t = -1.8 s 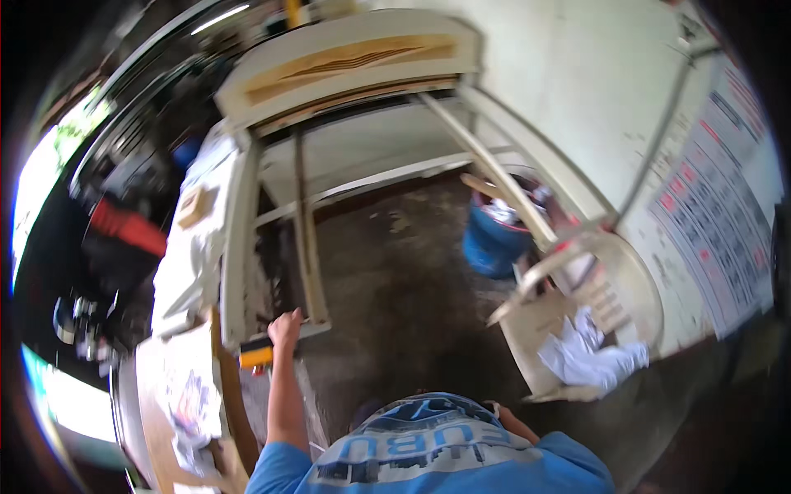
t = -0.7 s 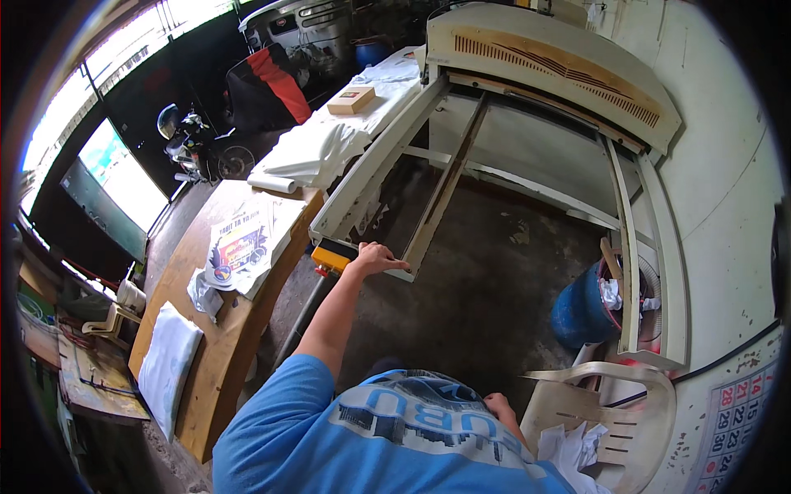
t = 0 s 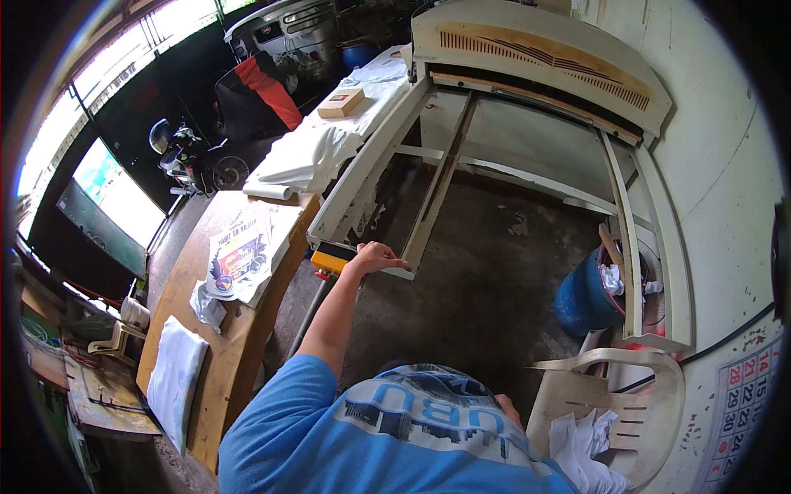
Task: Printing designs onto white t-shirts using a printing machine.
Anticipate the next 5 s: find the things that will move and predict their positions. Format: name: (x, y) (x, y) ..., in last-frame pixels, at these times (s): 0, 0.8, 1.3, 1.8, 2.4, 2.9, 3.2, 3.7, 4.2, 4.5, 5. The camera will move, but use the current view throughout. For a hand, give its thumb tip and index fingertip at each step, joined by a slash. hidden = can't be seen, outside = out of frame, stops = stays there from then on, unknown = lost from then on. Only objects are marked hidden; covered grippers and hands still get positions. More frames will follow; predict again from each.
white shirt panel with colorful print: hidden (468, 95) (468, 95) (468, 95) (452, 155) (430, 194) (405, 250) stops
white shirt panel with colorful print: hidden (580, 136) (580, 136) (580, 136) (580, 136) (580, 136) (618, 206) (614, 211) (555, 275) (559, 253) (559, 253)
white transfer paper sheet: hidden hidden (556, 123) (556, 123) (556, 123) (556, 123) (556, 123) (556, 123) (556, 123) (551, 227) (561, 229)
left hand: (405, 266)/(392, 262) (403, 257)/(395, 258) (380, 226)/(381, 225) (356, 168)/(357, 168) (363, 181)/(362, 178) (303, 229)/(300, 226) (250, 283)/(251, 280) (235, 335)/(234, 331) (329, 214)/(325, 208) (343, 206)/(336, 204) (339, 212)/(335, 210)
right hand: (489, 405)/(490, 402) (486, 421)/(487, 417) (476, 411)/(475, 412) (432, 406)/(433, 408) (451, 429)/(451, 430) (567, 300)/(568, 300) (572, 242)/(577, 246) (579, 231)/(580, 235) (474, 337)/(480, 341) (523, 273)/(532, 277) (540, 253)/(540, 254)

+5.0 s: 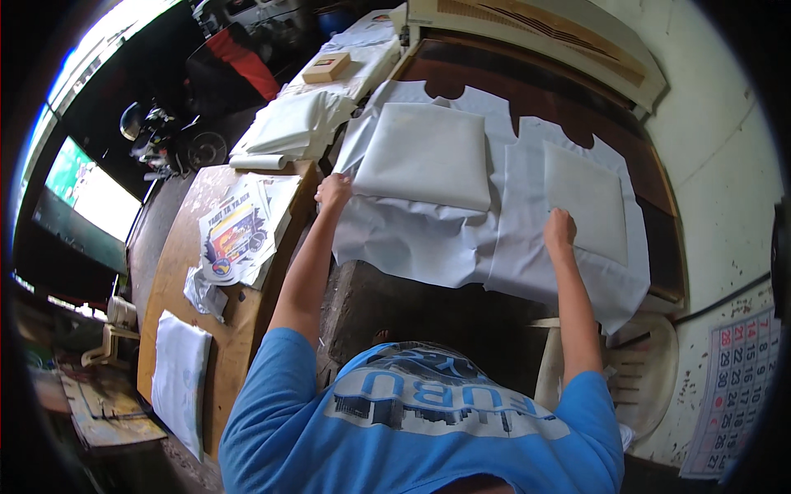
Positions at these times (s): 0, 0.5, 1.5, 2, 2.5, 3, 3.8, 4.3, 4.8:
white transfer paper sheet: (425, 156) (434, 167) (413, 198) (317, 184) (278, 136) (282, 108) (288, 125) stops
white transfer paper sheet: (586, 201) (545, 195) (391, 205) (252, 202) (260, 148) (272, 106) (272, 126) hidden hidden
left hand: (348, 180)/(341, 178) (390, 204)/(385, 206) (381, 233)/(379, 242) (254, 240)/(268, 246) (239, 313)/(232, 319) (243, 315)/(230, 338) (247, 300)/(234, 328) (257, 327)/(252, 324) (460, 296)/(463, 292)
right hand: (555, 220)/(554, 220) (496, 200)/(492, 199) (454, 245)/(429, 251) (328, 169)/(329, 168) (271, 84)/(270, 85) (283, 107)/(287, 109) (276, 192)/(274, 194) (308, 286)/(306, 290) (580, 258)/(577, 251)

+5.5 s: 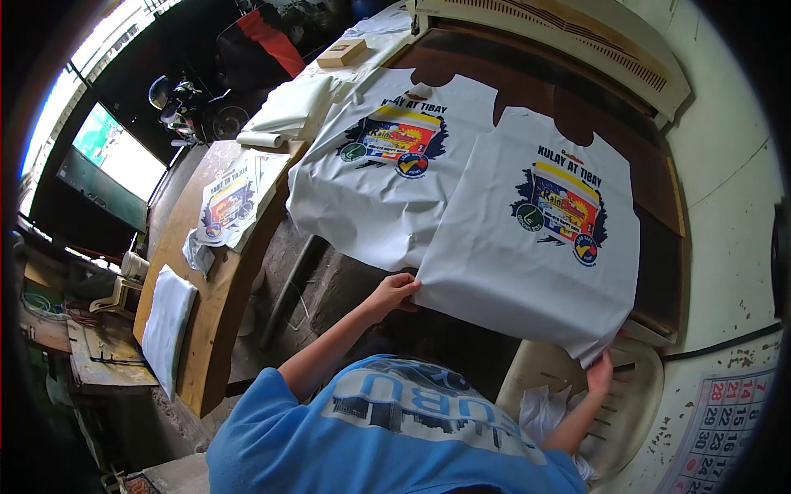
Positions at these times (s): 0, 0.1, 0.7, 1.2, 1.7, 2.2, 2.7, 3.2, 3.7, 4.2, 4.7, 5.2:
white shirt panel with colorful print: (383, 161) (383, 161) (383, 161) (383, 161) (390, 182) (379, 227) (279, 358) (176, 371) (102, 320) (167, 348) (195, 350) (184, 344)
white shirt panel with colorful print: (544, 235) (541, 235) (481, 67) (393, 174) (389, 180) (373, 225) (271, 364) (170, 377) (100, 325) (159, 352) (187, 353) (182, 345)
left hand: (421, 281)/(422, 289) (419, 278)/(420, 286) (277, 65)/(279, 63) (289, 210)/(291, 213) (295, 226)/(301, 228) (274, 283)/(273, 287) (176, 371)/(172, 372) (107, 432)/(102, 430) unknown
right hand: (606, 349)/(600, 340) (604, 358)/(600, 356) (621, 163)/(617, 167) (483, 262)/(479, 268) (474, 283)/(474, 282) (476, 347)/(478, 343) (402, 298)/(411, 299) (127, 231)/(130, 215) (69, 220)/(67, 215) (200, 288)/(197, 285) (249, 305)/(248, 302) (287, 356)/(288, 351)

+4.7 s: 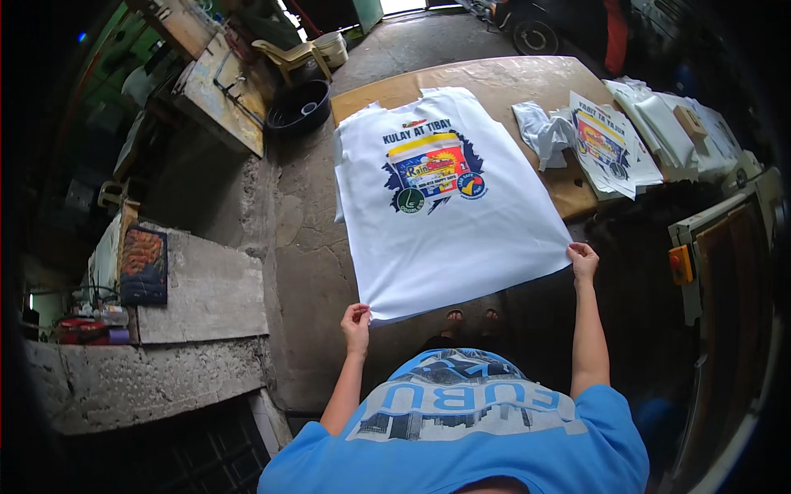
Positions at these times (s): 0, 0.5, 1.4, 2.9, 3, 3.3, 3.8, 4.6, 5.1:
white shirt panel with colorful print: (445, 206) (435, 185) hidden hidden hidden hidden hidden hidden hidden
white shirt panel with colorful print: (445, 204) (442, 185) stops
plain white shirt panel: hidden outside outside outside outside outside outside outside (575, 485)
plain white shirt panel: hidden hidden outside outside outside outside outside outside (570, 477)
left hand: (368, 310)/(367, 307) (383, 339)/(382, 335) (506, 384)/(506, 384) outside outside outside outside outside outside
right hand: (568, 247)/(569, 243) (543, 316)/(545, 311) outside outside outside outside unknown

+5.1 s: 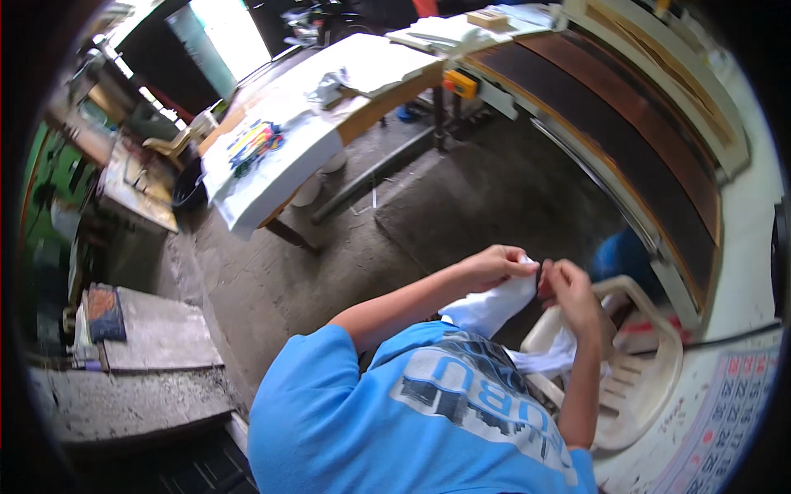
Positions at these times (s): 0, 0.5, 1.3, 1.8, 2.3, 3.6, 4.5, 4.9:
plain white shirt panel: (492, 303) (511, 244) (456, 173) (539, 55) (544, 75) (546, 103) (563, 31) (597, 44)
plain white shirt panel: (492, 306) (517, 257) (639, 344) (673, 235) stops
left hand: (535, 266)/(527, 271) (479, 202)/(483, 205) (412, 75)/(421, 76) outside outside (500, 33)/(501, 37) outside outside
right hand: (547, 265)/(544, 278) (582, 269)/(576, 264) (745, 316)/(746, 304) (583, 114)/(589, 83) (626, 65)/(622, 67) (639, 157)/(633, 157) (682, 57)/(679, 50) (678, 42)/(678, 40)

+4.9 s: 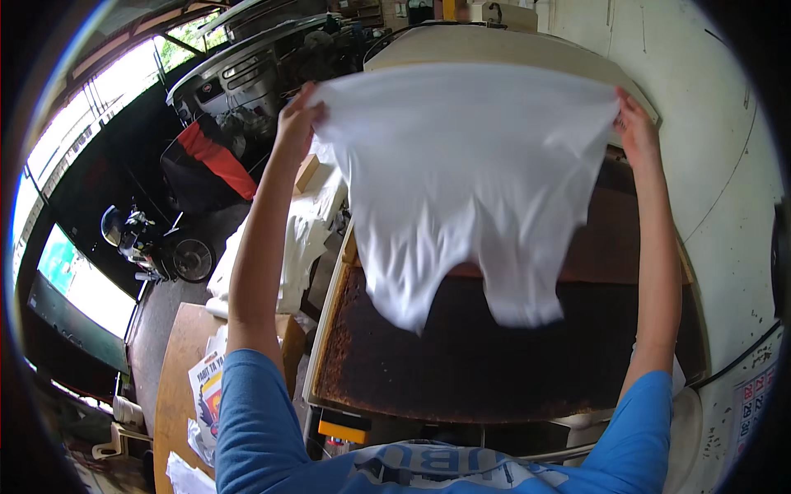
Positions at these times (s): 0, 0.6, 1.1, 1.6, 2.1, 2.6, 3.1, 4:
plain white shirt panel: (467, 173) (464, 209) (458, 237) (459, 256) (470, 255) stops
plain white shirt panel: (655, 352) (655, 352) (655, 352) (655, 352) (655, 352) (655, 352) (650, 357) (693, 385)
left hand: (321, 107)/(314, 88) (367, 211)/(361, 197) (355, 291)/(358, 284) (344, 314)/(346, 309) (371, 347)/(376, 341) (556, 449)/(558, 446) (637, 388)/(633, 395) (734, 337)/(725, 333)
right hand: (622, 101)/(614, 90) (569, 214)/(568, 205) (565, 302)/(563, 295) (577, 321)/(574, 321) (613, 390)/(612, 387) (655, 409)/(657, 405) (653, 392)/(654, 389) unknown

